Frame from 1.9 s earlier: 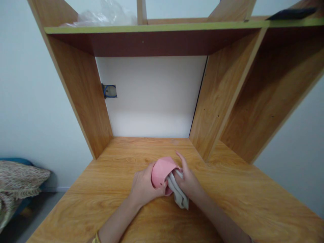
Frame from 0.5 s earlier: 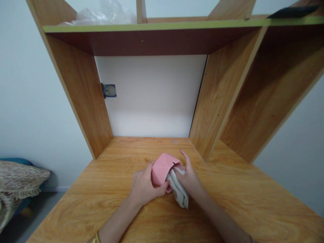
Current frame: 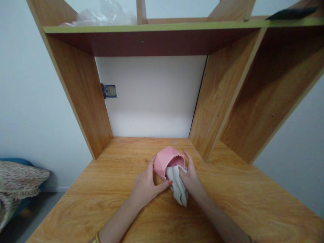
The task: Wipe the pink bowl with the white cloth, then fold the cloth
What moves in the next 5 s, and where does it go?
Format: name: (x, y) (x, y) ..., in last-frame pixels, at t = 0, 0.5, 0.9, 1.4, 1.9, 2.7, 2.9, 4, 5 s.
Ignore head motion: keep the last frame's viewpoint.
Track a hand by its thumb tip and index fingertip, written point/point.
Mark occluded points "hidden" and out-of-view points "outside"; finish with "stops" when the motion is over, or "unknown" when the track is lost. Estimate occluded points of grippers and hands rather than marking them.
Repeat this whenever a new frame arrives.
pink bowl: (169, 163) (166, 165) (164, 170) (161, 170) (149, 159) (154, 158) (162, 160) (194, 157) (192, 158)
white cloth: (178, 185) (178, 188) (179, 186) (176, 185) (172, 182) (165, 207) stops
left hand: (169, 181)/(156, 158) (167, 181)/(156, 162) (168, 184)/(157, 163) (160, 175)/(155, 165) (142, 158)/(147, 169) (149, 159)/(152, 164) (160, 165)/(157, 162) (155, 174)/(156, 171) (158, 172)/(156, 168)
right hand: (178, 166)/(183, 151) (171, 169)/(181, 153) (175, 167)/(184, 151) (175, 167)/(180, 152) (173, 168)/(175, 168) (171, 167)/(171, 159) (172, 165)/(172, 156) (203, 158)/(200, 150) (201, 155)/(199, 153)

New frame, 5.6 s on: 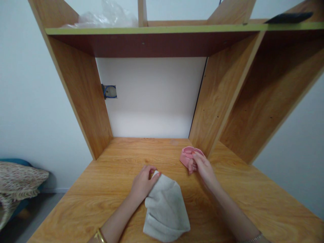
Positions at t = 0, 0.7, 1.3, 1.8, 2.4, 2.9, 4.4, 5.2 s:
white cloth: (166, 207) (165, 209) (167, 199) (166, 192) (167, 190) (163, 188) (197, 183) (208, 182)
left hand: (159, 174)/(157, 172) (155, 177)/(156, 171) (148, 177)/(153, 173) (149, 174)/(152, 169) (161, 183)/(157, 186) (151, 180)/(152, 175) (154, 182)/(160, 171) (148, 178)/(157, 169)
right hand: (191, 153)/(185, 156) (172, 197)/(160, 192) (170, 182)/(170, 184) (172, 176)/(171, 178) (172, 175)/(173, 178) (172, 175)/(173, 177) (209, 178)/(214, 181) (168, 174)/(163, 167)

